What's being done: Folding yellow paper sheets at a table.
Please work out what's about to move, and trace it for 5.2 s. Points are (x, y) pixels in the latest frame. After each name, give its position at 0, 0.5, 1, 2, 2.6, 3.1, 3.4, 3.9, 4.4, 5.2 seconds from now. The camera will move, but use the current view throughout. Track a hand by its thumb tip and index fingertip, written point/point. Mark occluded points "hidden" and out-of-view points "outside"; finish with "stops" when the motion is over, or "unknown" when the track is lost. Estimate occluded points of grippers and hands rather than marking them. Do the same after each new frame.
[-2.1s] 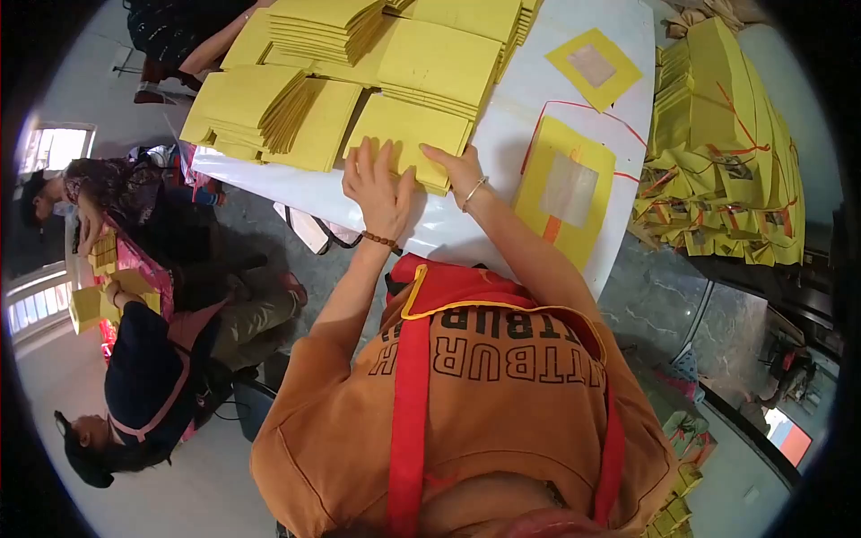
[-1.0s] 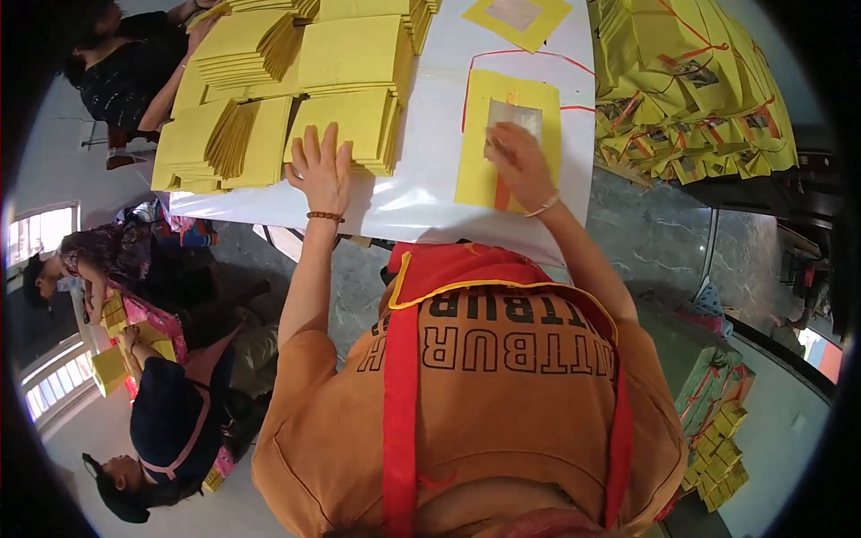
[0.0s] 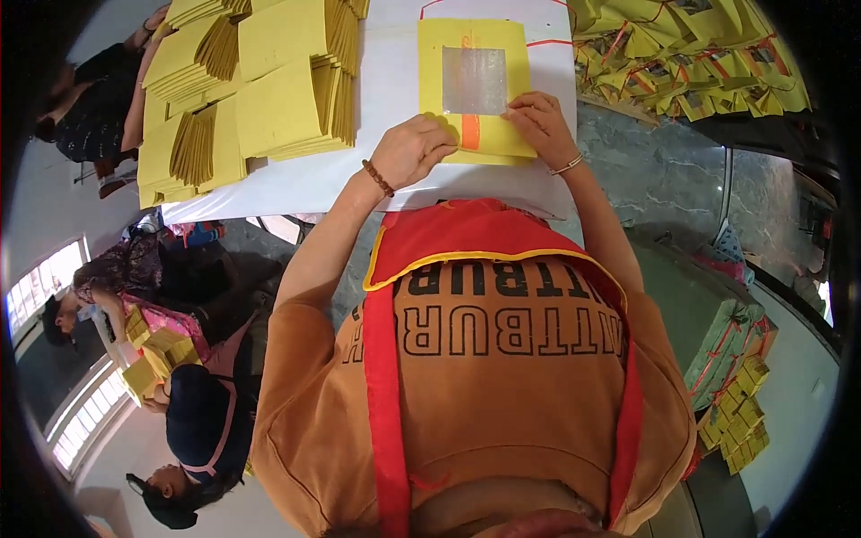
yellow paper sheets with silver foil: (474, 89) (473, 84) (473, 81) (473, 82) (478, 71) (478, 73) (471, 120) (470, 105) stops
left hand: (451, 150)/(449, 144) (447, 136)/(444, 134) (439, 111)/(439, 120) (436, 117)/(443, 127) (433, 109)/(439, 91) (426, 106)/(434, 87) (420, 161)/(433, 151) (423, 125)/(419, 136) (421, 110)/(420, 127) (495, 121)/(497, 92)
right hand: (512, 120)/(508, 116) (521, 112)/(505, 115) (511, 124)/(512, 101) (513, 125)/(511, 106) (517, 116)/(515, 105) (524, 110)/(514, 90) (514, 164)/(508, 151) (510, 131)/(515, 107) (508, 123)/(509, 108) (507, 120)/(511, 105)

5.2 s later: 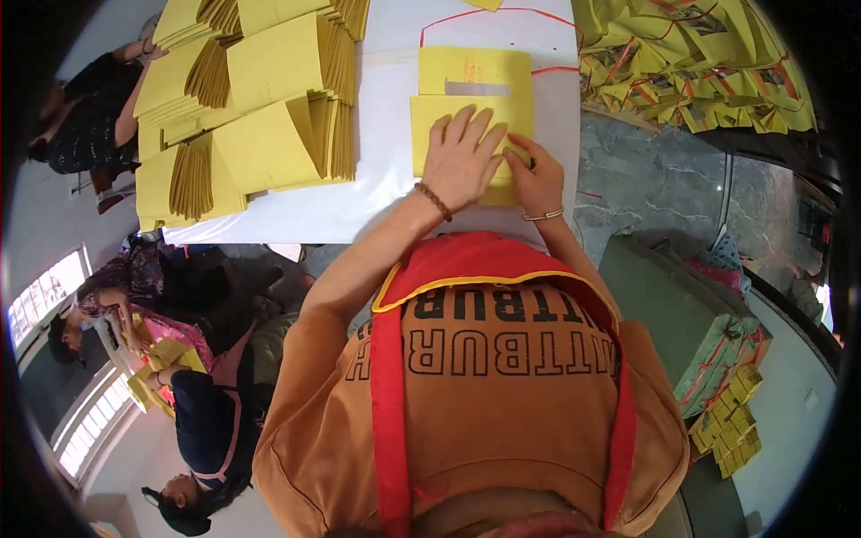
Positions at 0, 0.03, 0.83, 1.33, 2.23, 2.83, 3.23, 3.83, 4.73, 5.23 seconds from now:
yellow paper sheets with silver foil: (471, 134) (472, 135) (468, 133) (472, 137) (252, 202) (281, 156) (285, 156) (291, 146) (295, 122) (296, 95)
stack of folded yellow paper: (284, 143) (284, 143) (284, 143) (284, 143) (284, 143) (305, 155) (306, 156) (309, 147) (313, 125) (313, 102)
left hand: (496, 158)/(499, 128) (494, 158)/(498, 128) (458, 133)/(457, 101) (484, 179)/(482, 120) (280, 187)/(267, 159) (292, 168)/(307, 135) (330, 189)/(321, 142) (330, 181)/(323, 140) (328, 160)/(327, 117) (330, 133)/(331, 91)
right hand: (508, 152)/(513, 136) (508, 153)/(513, 136) (465, 146)/(481, 104) (486, 139)/(510, 101) (501, 121)/(498, 92) (341, 158)/(341, 131) (336, 152)/(343, 117) (333, 151)/(349, 109) (335, 127)/(353, 87) (343, 100)/(359, 63)

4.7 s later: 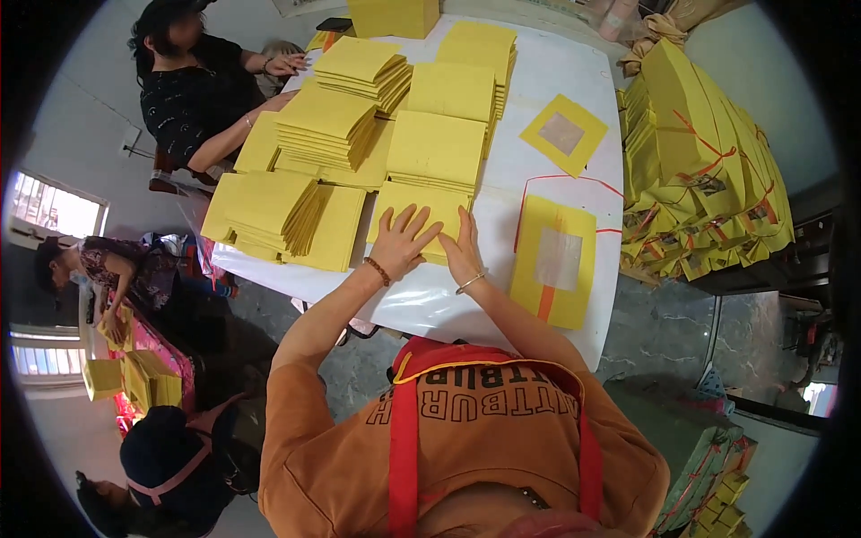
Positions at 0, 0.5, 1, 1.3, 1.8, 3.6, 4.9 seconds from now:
yellow paper sheets with silver foil: (421, 217) (428, 195) (434, 182) (430, 178) stops
stack of folded yellow paper: (422, 226) (429, 206) (434, 193) (431, 189) stops
left hand: (419, 261)/(439, 224) (429, 239)/(448, 204) (434, 227)/(454, 191) (432, 220)/(450, 181) (476, 253)/(488, 225) (527, 284)/(523, 282) (523, 317)/(539, 301)
right hand: (440, 235)/(462, 207) (452, 215)/(469, 189) (455, 203)/(474, 178) (452, 196)/(472, 172) (529, 218)/(544, 192) (592, 275)/(568, 273) (576, 296)/(565, 280)

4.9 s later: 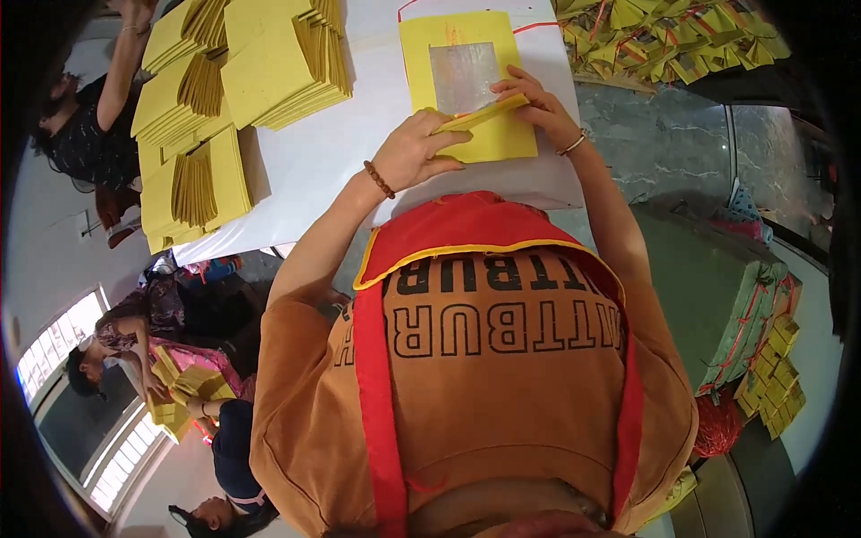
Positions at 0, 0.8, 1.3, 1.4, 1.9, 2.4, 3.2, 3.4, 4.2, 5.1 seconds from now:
yellow paper sheets with silver foil: (463, 74) (463, 75) (462, 75) (462, 76) (467, 79) (467, 92) (466, 101) (464, 102) (461, 100) (456, 96)
left hand: (456, 165)/(466, 138) (448, 133)/(450, 133) (443, 126)/(443, 127) (441, 121)/(439, 120) (440, 145)/(437, 98) (420, 131)/(445, 111) (428, 122)/(425, 118) (428, 121)/(417, 111) (493, 133)/(490, 93) (471, 140)/(461, 89)

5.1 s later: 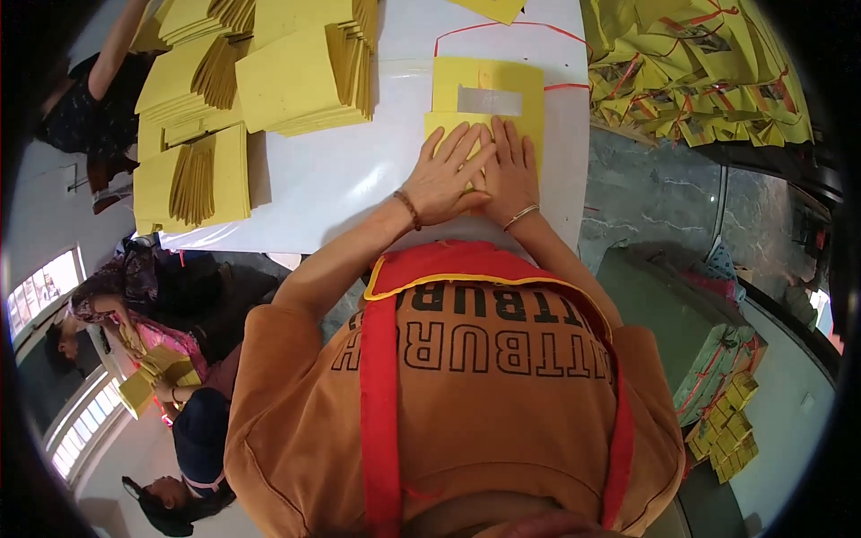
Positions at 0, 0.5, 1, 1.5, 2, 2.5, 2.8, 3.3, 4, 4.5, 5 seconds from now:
yellow paper sheets with silver foil: (480, 152) (483, 154) (310, 180) (317, 176) (319, 172) (315, 178) stops
yellow paper sheets with silver foil: (488, 87) (488, 87) (488, 87) (488, 87) (486, 137) (487, 137) (489, 132) (488, 129) (488, 127) (491, 124) (488, 171)
left hand: (481, 190)/(483, 140) (480, 195)/(497, 162) (323, 188)/(334, 160) (347, 194)/(341, 164) (340, 190)/(337, 161) (457, 213)/(467, 194) (456, 195)/(455, 188) (455, 185)/(447, 184) (451, 176)/(450, 177) (442, 171)/(465, 148) (446, 203)/(449, 188)
right hand: (472, 168)/(484, 131) (548, 128)/(555, 104) (587, 127)/(581, 109) (546, 135)/(543, 116) (519, 170)/(517, 153) (510, 177)/(509, 169) (534, 165)/(518, 171) (539, 162)/(516, 169) (533, 169)/(517, 161) (520, 179)/(516, 160) (520, 218)/(514, 197)

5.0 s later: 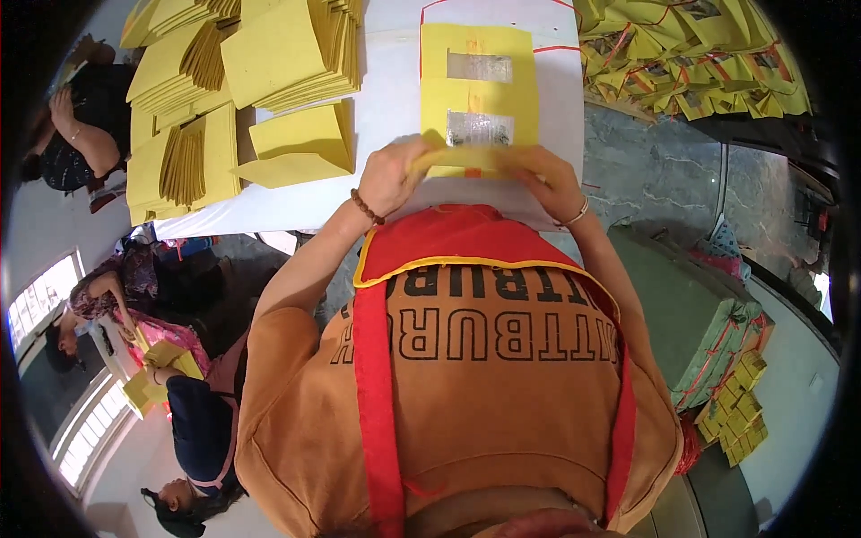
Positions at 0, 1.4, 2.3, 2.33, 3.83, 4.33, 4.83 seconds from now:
yellow paper sheets with silver foil: (299, 143) (299, 143) (299, 143) (299, 143) (299, 143) (301, 147) (349, 135)
yellow paper sheets with silver foil: (479, 130) (483, 125) (480, 123) (480, 123) (368, 46) (202, 192) (312, 140)
left hand: (438, 164)/(440, 150) (495, 142)/(492, 101) (486, 154)/(499, 112) (486, 156)/(499, 114) (292, 112)/(297, 86) (199, 242)/(190, 224) (312, 171)/(318, 137)
right hand: (516, 179)/(508, 157) (517, 132)/(520, 114) unknown

